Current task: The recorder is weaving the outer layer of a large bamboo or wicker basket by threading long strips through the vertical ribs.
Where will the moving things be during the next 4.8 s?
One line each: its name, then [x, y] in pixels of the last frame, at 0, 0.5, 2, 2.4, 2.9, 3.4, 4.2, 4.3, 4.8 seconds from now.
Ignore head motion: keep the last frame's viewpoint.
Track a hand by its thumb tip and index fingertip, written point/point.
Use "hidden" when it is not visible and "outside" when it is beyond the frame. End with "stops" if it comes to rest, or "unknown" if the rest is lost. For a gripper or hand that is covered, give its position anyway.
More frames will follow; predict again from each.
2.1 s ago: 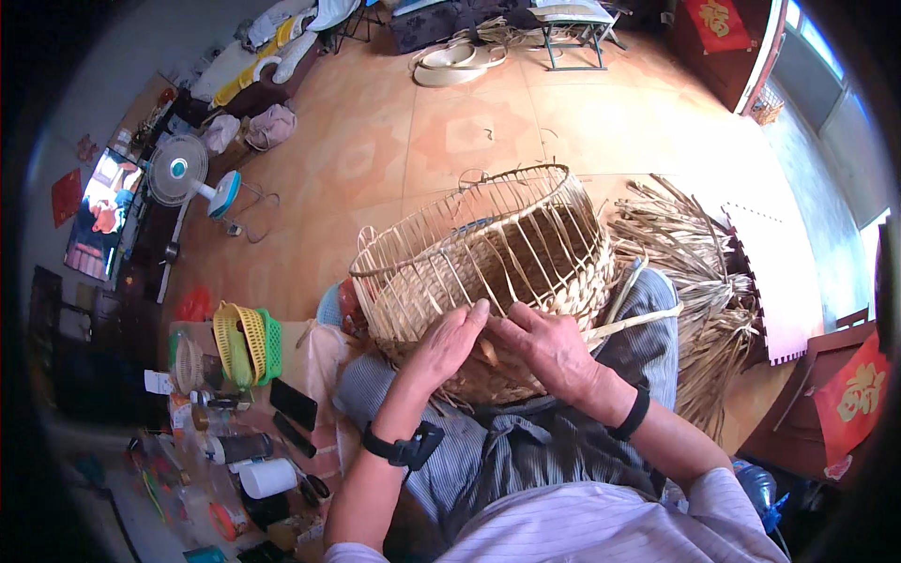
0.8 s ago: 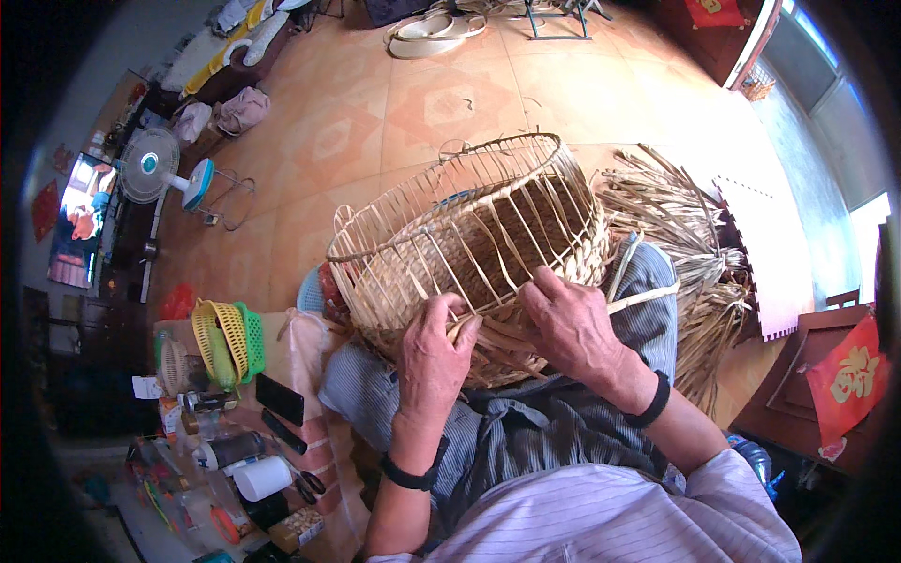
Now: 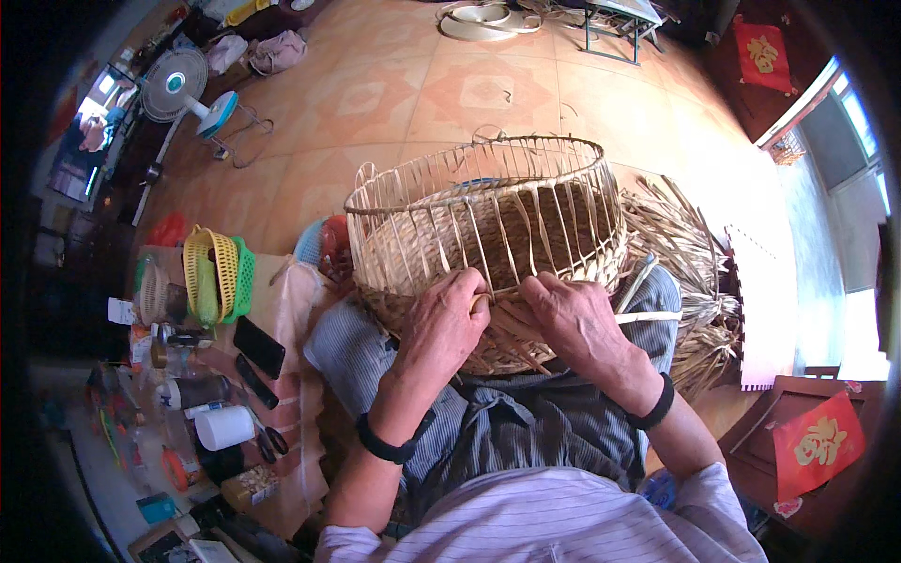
long dried weaving strip: [515, 293] [551, 297] [565, 288] hidden hidden hidden hidden hidden hidden
long dried weaving strip: [632, 289] [632, 289] [574, 242] [572, 223] [567, 212] [574, 222] [557, 253] [557, 248] [568, 268]
left hand: [483, 298]/[475, 290] [486, 310]/[475, 298] [502, 301]/[492, 281] [494, 298]/[487, 279] [523, 323]/[490, 278] [517, 323]/[488, 278] [506, 312]/[502, 299] [503, 308]/[500, 295] [508, 295]/[495, 297]
right hand: [530, 313]/[538, 302] [579, 318]/[572, 297] [605, 245]/[625, 240] [507, 278]/[510, 271] [491, 242]/[491, 240] [506, 272]/[494, 239] [546, 337]/[552, 322] [538, 333]/[549, 316] [537, 304]/[542, 297]

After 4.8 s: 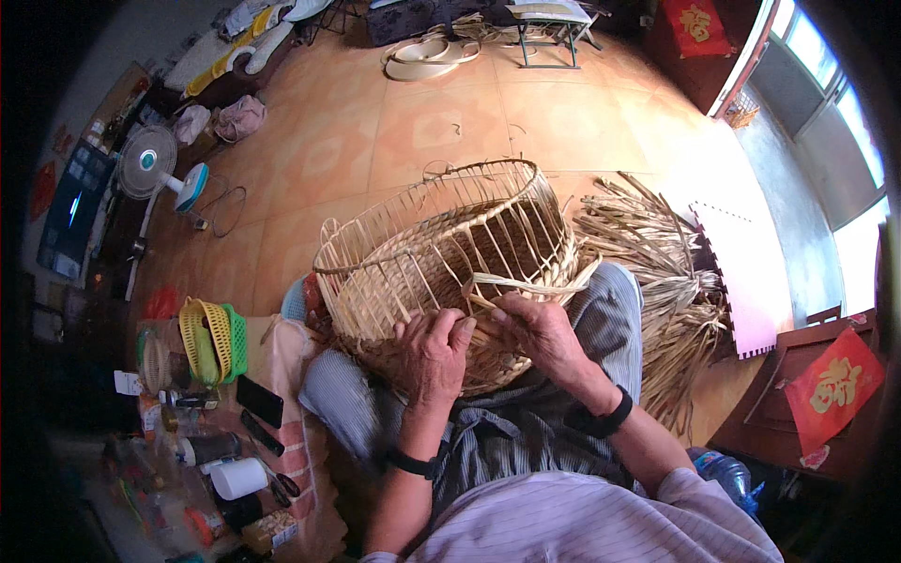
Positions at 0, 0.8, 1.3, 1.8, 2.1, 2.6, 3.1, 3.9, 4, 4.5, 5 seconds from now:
large woven wicker basket: [445, 276] [450, 272] [438, 284] [434, 286] [429, 288] [442, 279] [438, 283] [436, 285] [438, 282] stops
long dried weaving strip: hidden hidden hidden hidden hidden [542, 338] [550, 357] [603, 379] [632, 361] [628, 286] [526, 223]
long dried weaving strip: [518, 284] [468, 300] [496, 253] [574, 286] [581, 286] [545, 300] [545, 297] [553, 300] [554, 301] [593, 304] hidden
left hand: [467, 319]/[456, 323] [386, 263]/[404, 282] [464, 328]/[460, 307] [469, 320]/[469, 299] [457, 327]/[466, 307] [459, 320]/[461, 307] [460, 322]/[463, 304] [469, 334]/[469, 314] [469, 331]/[470, 314] [462, 323]/[458, 311] [484, 329]/[473, 299]
right hand: [496, 323]/[500, 316] [505, 322]/[512, 311] [577, 281]/[585, 248] [648, 257]/[641, 245] [647, 277]/[653, 251] [572, 329]/[573, 326] [526, 378]/[541, 372] [677, 392]/[657, 376] [763, 348]/[738, 333] [488, 340]/[497, 305] [488, 260]/[489, 265]

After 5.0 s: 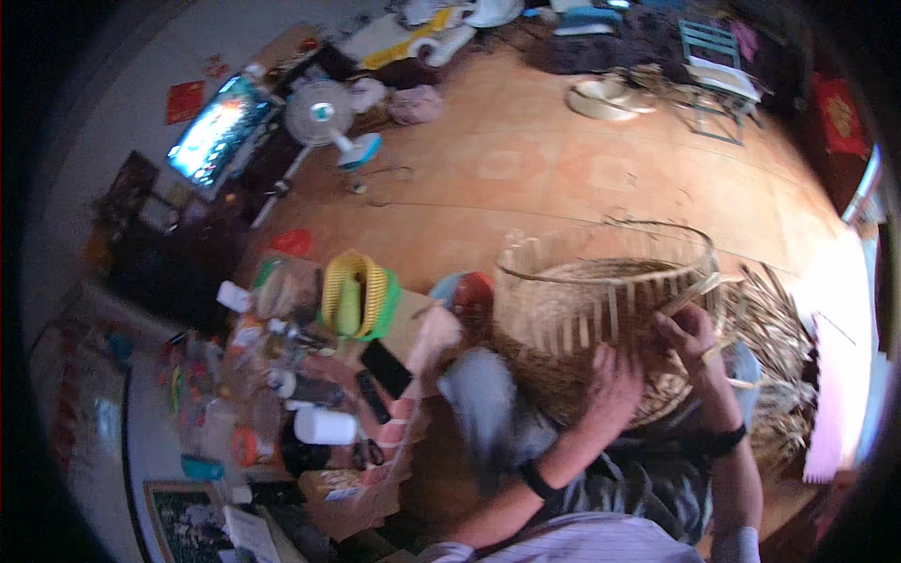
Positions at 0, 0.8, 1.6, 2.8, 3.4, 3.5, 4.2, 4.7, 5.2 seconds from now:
long dried weaving strip: [693, 293] [652, 309] [578, 293] [580, 330] [660, 347] [658, 352] [725, 388] [717, 377] [709, 376]
long dried weaving strip: hidden hidden [718, 407] [676, 425] [656, 406] [736, 419] [678, 419] [687, 417] [678, 427]
left hand: [628, 377]/[629, 347] [628, 370]/[636, 345] [633, 372]/[637, 347] [503, 334]/[544, 335] [624, 365]/[637, 349] [625, 364]/[638, 343] [633, 359]/[642, 346] [634, 368]/[649, 349] [633, 382]/[647, 354]
right hand: [655, 316]/[653, 321] [647, 338]/[641, 307] [675, 332]/[680, 327] [677, 366]/[672, 367] [665, 386]/[670, 389] [652, 393]/[671, 393] [748, 388]/[736, 392] [796, 388]/[789, 384] [693, 450]/[701, 451]

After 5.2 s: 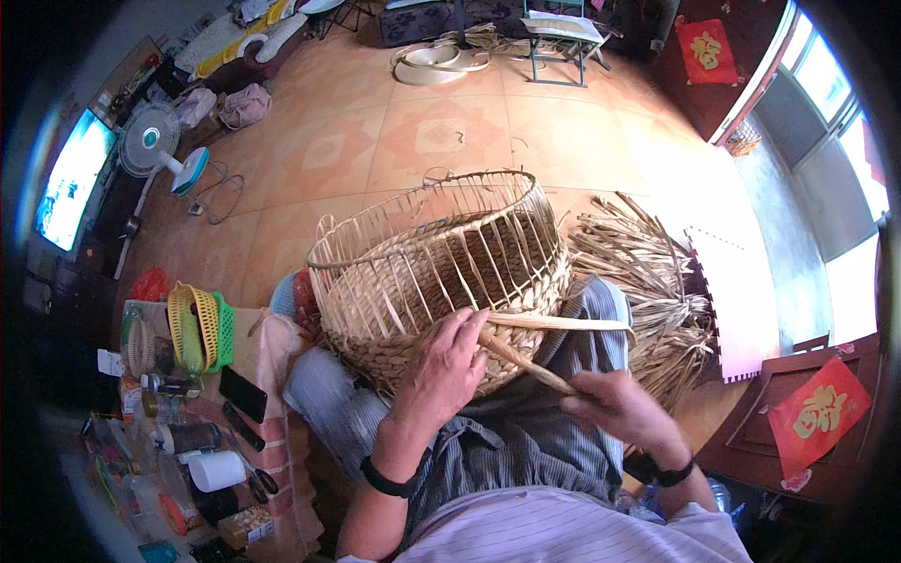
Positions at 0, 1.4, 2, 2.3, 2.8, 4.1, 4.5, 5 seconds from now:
long dried weaving strip: [560, 324] [601, 326] [614, 337] [621, 344] [582, 371] [498, 420] [575, 353] [531, 334]
long dried weaving strip: [549, 379] [525, 277] [544, 346] [476, 321] [439, 315] [535, 352] [558, 361] [537, 353]
left hand: [476, 346]/[483, 312] [509, 333]/[486, 305] [507, 348]/[496, 315] [498, 314]/[484, 324] [408, 319]/[404, 326] [415, 348]/[427, 325] [425, 349]/[426, 325] [412, 339]/[418, 322]
right hand: [569, 403]/[581, 401] [495, 291]/[487, 262] [550, 355]/[553, 339] [508, 333]/[528, 321] [506, 328]/[498, 348] [514, 431]/[519, 418] [662, 360]/[670, 348] [671, 308]/[677, 307]

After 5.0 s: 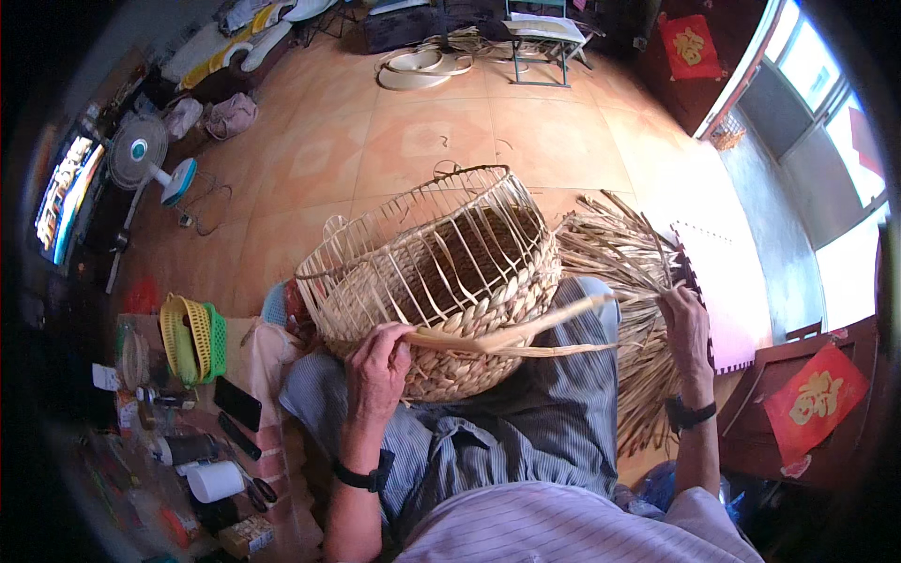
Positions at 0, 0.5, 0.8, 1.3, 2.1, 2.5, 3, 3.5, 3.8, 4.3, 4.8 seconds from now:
large woven wicker basket: [431, 286] [430, 283] [417, 290] [414, 292] [421, 280] [424, 280] [437, 278] [431, 278] [423, 283] [409, 293] [411, 294]
long dried weaving strip: [521, 331] [508, 160] [501, 179] [497, 208] [487, 289] [479, 256] [487, 262] [481, 271] [473, 273] [313, 436] [352, 361]
long dried weaving strip: [528, 350] [508, 352] [501, 351] [489, 382] [568, 370] [579, 366] [587, 363] [572, 371] [586, 366] stops
left hand: [404, 342]/[410, 324] [399, 326]/[407, 324] [421, 324]/[406, 333] [423, 332]/[408, 337] [417, 330]/[415, 315] [407, 339]/[413, 319] [408, 335]/[410, 323] [407, 334]/[411, 326] [403, 334]/[398, 320] [336, 390]/[318, 389] [319, 393]/[304, 389]
right hand: [659, 302]/[665, 300] [575, 299]/[560, 319] [583, 313]/[565, 319] [567, 304]/[548, 316] [444, 389]/[450, 370] [436, 336]/[442, 312] [440, 349]/[439, 317] [438, 352]/[440, 324] [434, 332]/[439, 308] [440, 337]/[461, 319] [496, 325]/[496, 309]

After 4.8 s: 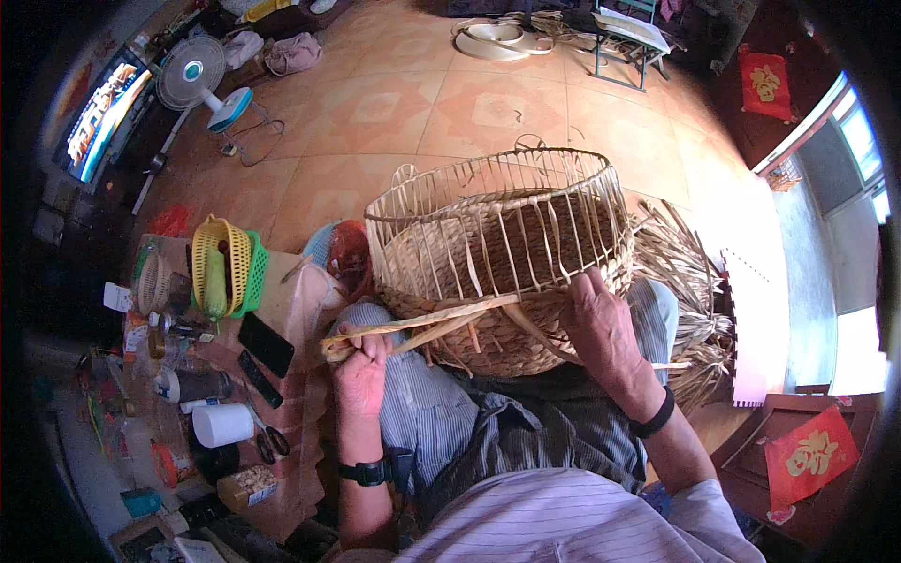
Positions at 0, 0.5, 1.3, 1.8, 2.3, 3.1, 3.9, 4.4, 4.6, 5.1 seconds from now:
large woven wicker basket: [500, 260] [500, 260] [525, 247] [519, 248] [510, 256] [510, 259] [513, 257] [505, 258] stops
long dried weaving strip: [422, 321] [583, 290] [552, 305] [578, 293] [592, 289] [584, 287] [591, 289] [649, 286] hidden hidden
long dried weaving strip: [549, 345] [549, 345] [556, 353] [586, 359] [589, 356] [562, 346] [610, 326] [526, 254] [507, 312] [514, 268]
left hand: [369, 349]/[352, 342] [464, 318]/[462, 295] [494, 295]/[484, 287] [503, 305]/[489, 292] [503, 312]/[496, 290] [485, 297]/[495, 279] [499, 318]/[509, 287] [533, 314]/[524, 282] [519, 311]/[518, 277] [530, 291]/[523, 278]
right hand: [571, 309]/[577, 293] [709, 285]/[713, 280] [574, 323]/[567, 303] [658, 296]/[652, 286] [701, 288]/[697, 281] [562, 368]/[571, 343] [598, 328]/[587, 319] [531, 231]/[534, 224] [526, 251]/[522, 249] [563, 274]/[565, 260]

